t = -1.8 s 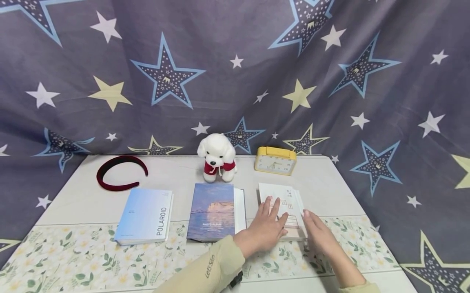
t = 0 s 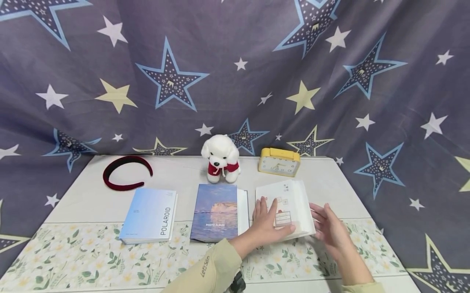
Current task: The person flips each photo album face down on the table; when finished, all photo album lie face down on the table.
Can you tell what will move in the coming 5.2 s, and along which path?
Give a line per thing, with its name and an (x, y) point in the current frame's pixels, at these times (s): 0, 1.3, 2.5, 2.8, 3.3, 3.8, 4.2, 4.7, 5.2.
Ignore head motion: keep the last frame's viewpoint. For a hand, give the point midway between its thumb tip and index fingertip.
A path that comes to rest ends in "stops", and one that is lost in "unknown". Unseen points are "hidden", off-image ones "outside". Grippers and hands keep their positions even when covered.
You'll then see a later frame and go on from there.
left hand: (279, 210) (276, 199) (267, 204) (270, 213) (270, 217) (272, 222) (269, 224) (255, 216) (228, 213)
right hand: (311, 202) (286, 207) (297, 212) (299, 213) (299, 215) (299, 216) (294, 211) (279, 208) (257, 208)

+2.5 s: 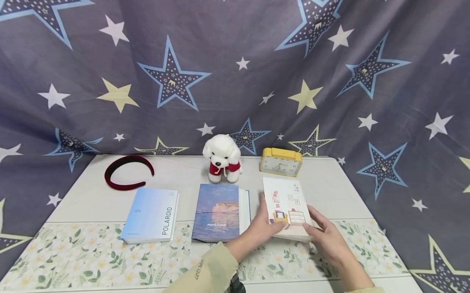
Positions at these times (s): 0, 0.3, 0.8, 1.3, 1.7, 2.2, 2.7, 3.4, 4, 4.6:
left hand: (269, 204) (271, 214) (271, 218) (274, 223) (271, 224) (257, 216) (230, 213) (221, 218) (220, 219) unknown
right hand: (299, 212) (300, 213) (301, 215) (301, 216) (296, 211) (281, 208) (259, 208) (237, 217) (235, 219) (240, 215)

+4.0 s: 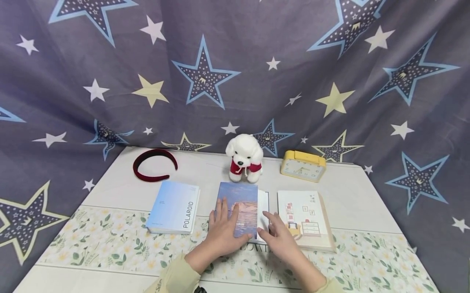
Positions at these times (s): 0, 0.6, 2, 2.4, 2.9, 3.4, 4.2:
purple seascape photo album: (241, 212) (241, 212) (240, 210) (238, 207) (238, 204) stops
right hand: (255, 219) (260, 216) (272, 208) (262, 203) (253, 201) (245, 208) (243, 216)

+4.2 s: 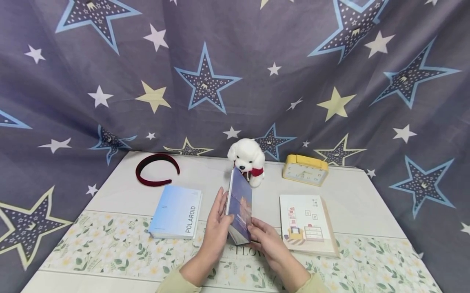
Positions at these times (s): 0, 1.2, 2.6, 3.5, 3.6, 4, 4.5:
left hand: (223, 201) (218, 211) (203, 211) (168, 205) stops
right hand: (245, 221) (253, 219) (236, 216) (200, 222) (197, 223) (190, 226) (185, 227)

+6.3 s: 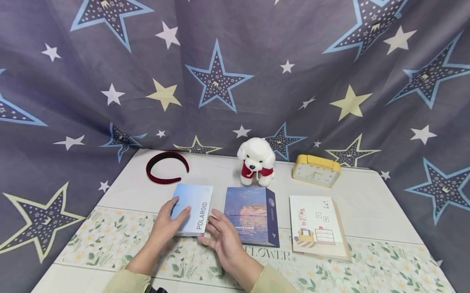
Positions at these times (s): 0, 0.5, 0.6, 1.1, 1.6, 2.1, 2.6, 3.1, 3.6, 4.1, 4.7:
left hand: (177, 202) (182, 203) (185, 203) (191, 202) (189, 202) (183, 199) (173, 196) (163, 194) (164, 201) (164, 208) (167, 212)
right hand: (209, 215) (210, 212) (209, 211) (201, 212) (195, 216) (192, 222) (191, 223) (193, 223) (197, 220) stops

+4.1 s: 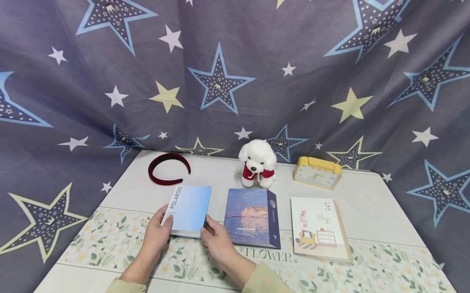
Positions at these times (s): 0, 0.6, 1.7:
left hand: (166, 209) (168, 213) (193, 203)
right hand: (200, 220) (199, 223) (265, 207)

